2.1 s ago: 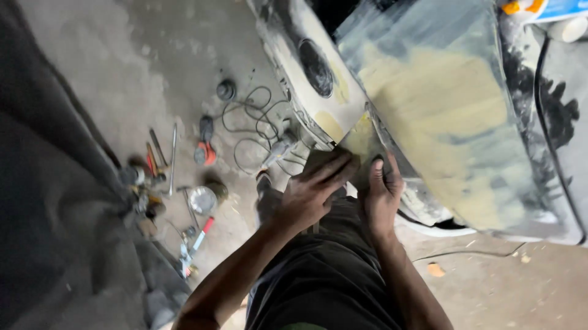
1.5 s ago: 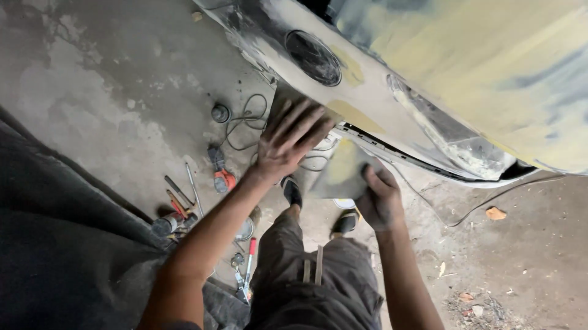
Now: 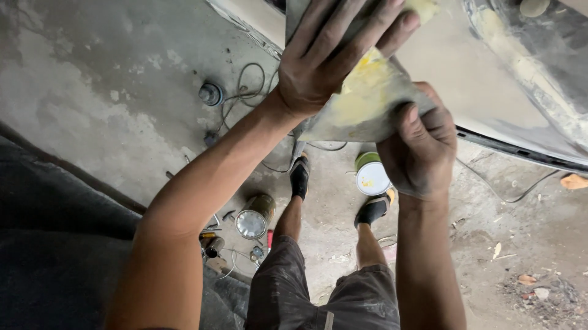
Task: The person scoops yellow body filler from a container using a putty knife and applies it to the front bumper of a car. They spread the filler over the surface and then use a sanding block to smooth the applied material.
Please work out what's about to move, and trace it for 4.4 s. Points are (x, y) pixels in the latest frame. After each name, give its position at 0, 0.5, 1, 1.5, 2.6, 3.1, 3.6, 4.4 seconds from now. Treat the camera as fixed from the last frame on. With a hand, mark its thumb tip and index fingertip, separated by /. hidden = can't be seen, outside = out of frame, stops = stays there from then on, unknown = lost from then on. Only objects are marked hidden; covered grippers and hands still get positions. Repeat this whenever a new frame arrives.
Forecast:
triangular metal putty scraper with a blob of yellow filler: (363, 103) (377, 95) (355, 106) (351, 89) (366, 88) (367, 120) (331, 56) (410, 111)
flat metal filler spreader with a yellow-smeared edge: (345, 18) (353, 11) (349, 10) (346, 11) hidden (345, 33) (342, 56) (336, 92)
left hand: (377, 51)/(407, 13) (397, 66)/(420, 1) (377, 57)/(393, 12) (389, 49)/(399, 4) (409, 66)/outside (377, 78)/(397, 44) unknown
right hand: (415, 105)/(397, 93) (432, 108)/(412, 95) (411, 110)/(390, 99) (401, 94)/(383, 85) (419, 108)/(401, 97) (407, 124)/(392, 107) (382, 66)/(361, 56) (439, 125)/(429, 107)

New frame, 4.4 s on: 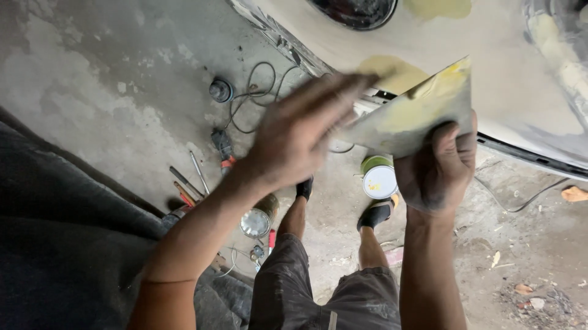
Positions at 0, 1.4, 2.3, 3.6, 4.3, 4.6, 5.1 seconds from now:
triangular metal putty scraper with a blob of yellow filler: (424, 115) (408, 125) (411, 144) (401, 113) (394, 112) (408, 112) (333, 135)
flat metal filler spreader with a yellow-smeared edge: (354, 93) (291, 37) (335, 31) hidden (320, 99) (284, 52) (292, 143)
left hand: (355, 110)/(368, 79) (288, 1)/outside outside (318, 1)/outside (333, 116)/(335, 94) (267, 51)/(261, 32) (282, 151)/(274, 130)
right hand: (453, 129)/(444, 111) (446, 139)/(438, 120) (448, 154)/(438, 134) (437, 125)/(431, 100) (425, 124)/(417, 106) (445, 123)/(437, 112) (348, 145)/(345, 119)

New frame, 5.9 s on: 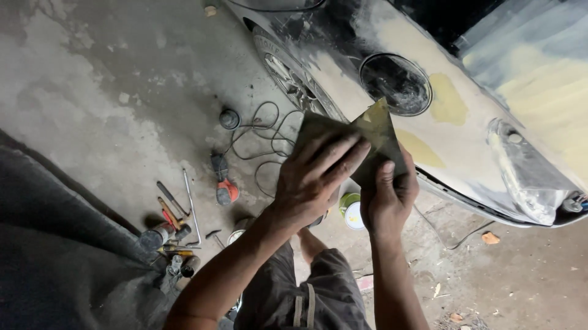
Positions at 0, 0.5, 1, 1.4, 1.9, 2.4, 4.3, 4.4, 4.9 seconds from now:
triangular metal putty scraper with a blob of yellow filler: (379, 138) (360, 124) (356, 110) (348, 110) (369, 122) (383, 108) (405, 141) (407, 145) (406, 126)
flat metal filler spreader with a yellow-smeared edge: (320, 136) hidden hidden hidden (377, 58) hidden hidden hidden (374, 101)
left hand: (343, 169)/(368, 144) (361, 68)/(380, 53) (386, 94)/(394, 54) (384, 107)/(393, 51) (400, 115)/(407, 63) (408, 102)/(427, 59) unknown
right hand: (393, 162)/(391, 139) (394, 130)/(380, 118) (390, 120)/(374, 107) (380, 120)/(363, 107) (405, 130)/(392, 113) (421, 123)/(407, 110) (432, 156)/(423, 144) (434, 158)/(424, 147) (425, 141)/(420, 122)

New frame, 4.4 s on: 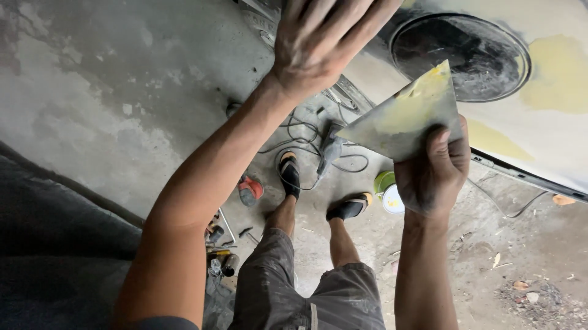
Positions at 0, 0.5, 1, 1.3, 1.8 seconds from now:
triangular metal putty scraper with a blob of yellow filler: (412, 117) (407, 95) (418, 113) (420, 122) (416, 130)
flat metal filler spreader with a yellow-smeared edge: hidden (357, 74) (339, 73) hidden hidden
left hand: (353, 21)/outside (349, 99)/(371, 68) (352, 102)/(383, 85) (381, 22)/outside (368, 22)/outside
right hand: (449, 130)/(436, 116) (433, 112)/(424, 86) (439, 134)/(438, 111) (450, 143)/(444, 124) (447, 149)/(441, 128)

